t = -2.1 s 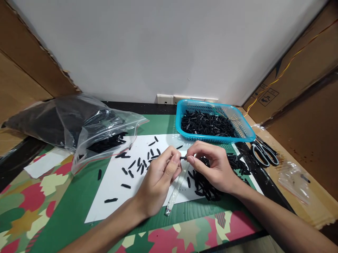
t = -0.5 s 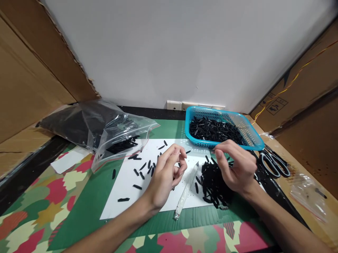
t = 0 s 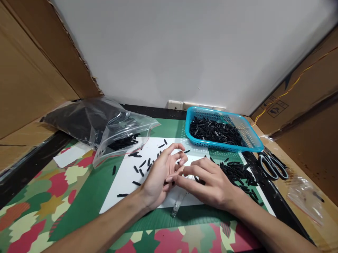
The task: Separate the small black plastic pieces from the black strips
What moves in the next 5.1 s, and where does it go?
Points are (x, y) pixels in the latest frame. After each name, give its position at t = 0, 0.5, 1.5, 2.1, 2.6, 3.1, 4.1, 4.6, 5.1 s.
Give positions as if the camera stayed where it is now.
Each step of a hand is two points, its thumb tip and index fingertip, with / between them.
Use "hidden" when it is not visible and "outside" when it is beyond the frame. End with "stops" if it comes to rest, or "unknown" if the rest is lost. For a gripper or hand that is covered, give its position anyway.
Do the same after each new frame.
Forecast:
short black strip: (173, 183) (180, 174) (193, 159) (191, 157) (192, 160) (192, 164) (189, 158) (188, 160) hidden
left hand: (179, 144)/(185, 150) (186, 149)/(189, 158) (192, 152)/(182, 170) (190, 151)/(184, 167) (194, 156)/(187, 168) (194, 158)/(187, 171) (189, 151)/(179, 166) (189, 151)/(180, 167) (184, 147)/(187, 157)
right hand: (184, 183)/(174, 180) (198, 183)/(188, 190) (198, 161)/(196, 161) (196, 161)/(194, 159) (195, 161)/(193, 163) (194, 165)/(193, 165) (194, 158)/(191, 160) (193, 160)/(190, 162) (223, 133)/(225, 124)

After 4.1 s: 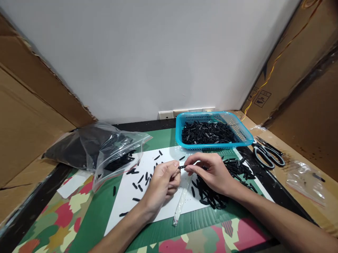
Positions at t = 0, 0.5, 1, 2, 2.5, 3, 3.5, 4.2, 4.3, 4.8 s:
left hand: (181, 160)/(174, 176) (181, 161)/(176, 177) (175, 158)/(181, 167) (170, 158)/(182, 158) (172, 162)/(189, 169) (182, 168)/(181, 184) (182, 168)/(186, 176) (182, 166)/(185, 176) stops
right hand: (186, 167)/(184, 169) (185, 169)/(184, 171) (210, 137)/(210, 128) (169, 209)/(167, 203) (171, 209)/(163, 216) (187, 170)/(186, 169) (186, 169)/(187, 168) (184, 169)/(182, 171) (185, 170)/(183, 173) (191, 170)/(190, 173)

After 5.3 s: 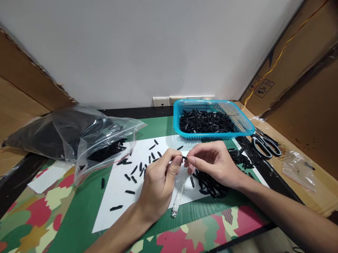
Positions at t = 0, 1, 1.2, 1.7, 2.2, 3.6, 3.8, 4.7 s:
short black strip: (185, 158) (187, 162) stops
left hand: (180, 158)/(183, 166) (182, 163)/(188, 170) (182, 164)/(189, 171) (183, 164)/(189, 171) (183, 165)/(188, 171) (182, 166)/(189, 172) (183, 165)/(188, 174) (183, 167)/(192, 177)
right hand: (187, 162)/(186, 165) (188, 175)/(188, 172) (189, 174)/(189, 173) (191, 170)/(191, 172) (193, 171)/(191, 171) (194, 164)/(193, 170) (194, 162)/(193, 168) (192, 162)/(193, 170)

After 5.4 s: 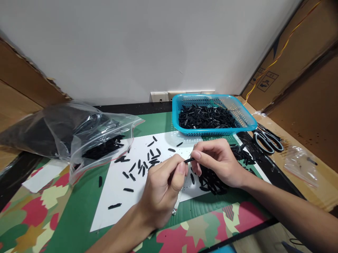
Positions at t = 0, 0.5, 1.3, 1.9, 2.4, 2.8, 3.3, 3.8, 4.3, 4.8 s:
left hand: (183, 164)/(185, 182) (174, 153)/(180, 166) (171, 148)/(181, 151) (188, 158)/(188, 163) (180, 153)/(181, 158) (179, 155)/(184, 161) (179, 154)/(183, 164) (180, 154)/(184, 165) (181, 155)/(186, 164) (124, 131)/(128, 145)
right hand: (191, 156)/(197, 171) (197, 150)/(209, 165) (184, 181)/(179, 187) (189, 146)/(192, 149) (186, 149)/(189, 152) (187, 150)/(189, 154) (188, 150)/(191, 157) (189, 148)/(193, 159) (190, 151)/(191, 159) (218, 115)/(216, 119)

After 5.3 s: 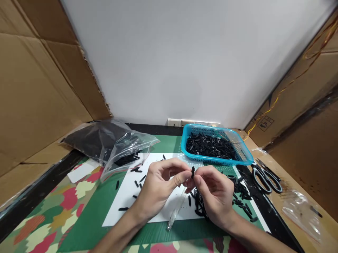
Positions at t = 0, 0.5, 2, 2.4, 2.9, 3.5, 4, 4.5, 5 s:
short black strip: (193, 172) (193, 164) (192, 169) (193, 170) (196, 174) (193, 171) hidden hidden hidden
left hand: (195, 172)/(192, 179) (192, 170)/(195, 167) (185, 178)/(190, 179) (185, 180)/(192, 178) (186, 180)/(193, 178) (187, 178)/(192, 181) (186, 181)/(192, 181) (184, 179)/(192, 175) (144, 157)/(145, 155)
right hand: (194, 179)/(193, 181) (195, 167)/(191, 173) (192, 169)/(195, 184) (193, 173)/(201, 188) (199, 177)/(208, 184) (193, 170)/(200, 185) (192, 173)/(204, 184) (192, 172)/(200, 185) (222, 144)/(225, 133)

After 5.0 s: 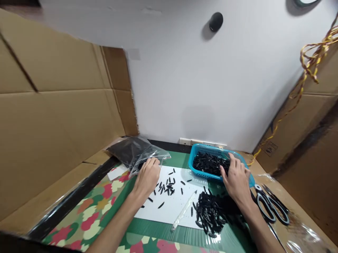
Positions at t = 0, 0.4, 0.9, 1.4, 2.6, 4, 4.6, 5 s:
left hand: (162, 166)/(162, 164) (153, 160)/(148, 155) (153, 157)/(148, 152) (153, 154)/(148, 150) (161, 163)/(159, 156) (191, 177)/(187, 193) (191, 179)/(187, 195) (194, 183)/(187, 195)
right hand: (224, 162)/(227, 153) (217, 179)/(211, 176) (214, 177)/(208, 174) (215, 174)/(210, 172) (211, 178)/(205, 177) (193, 184)/(193, 185) (195, 186)/(195, 183) (195, 189)/(195, 184)

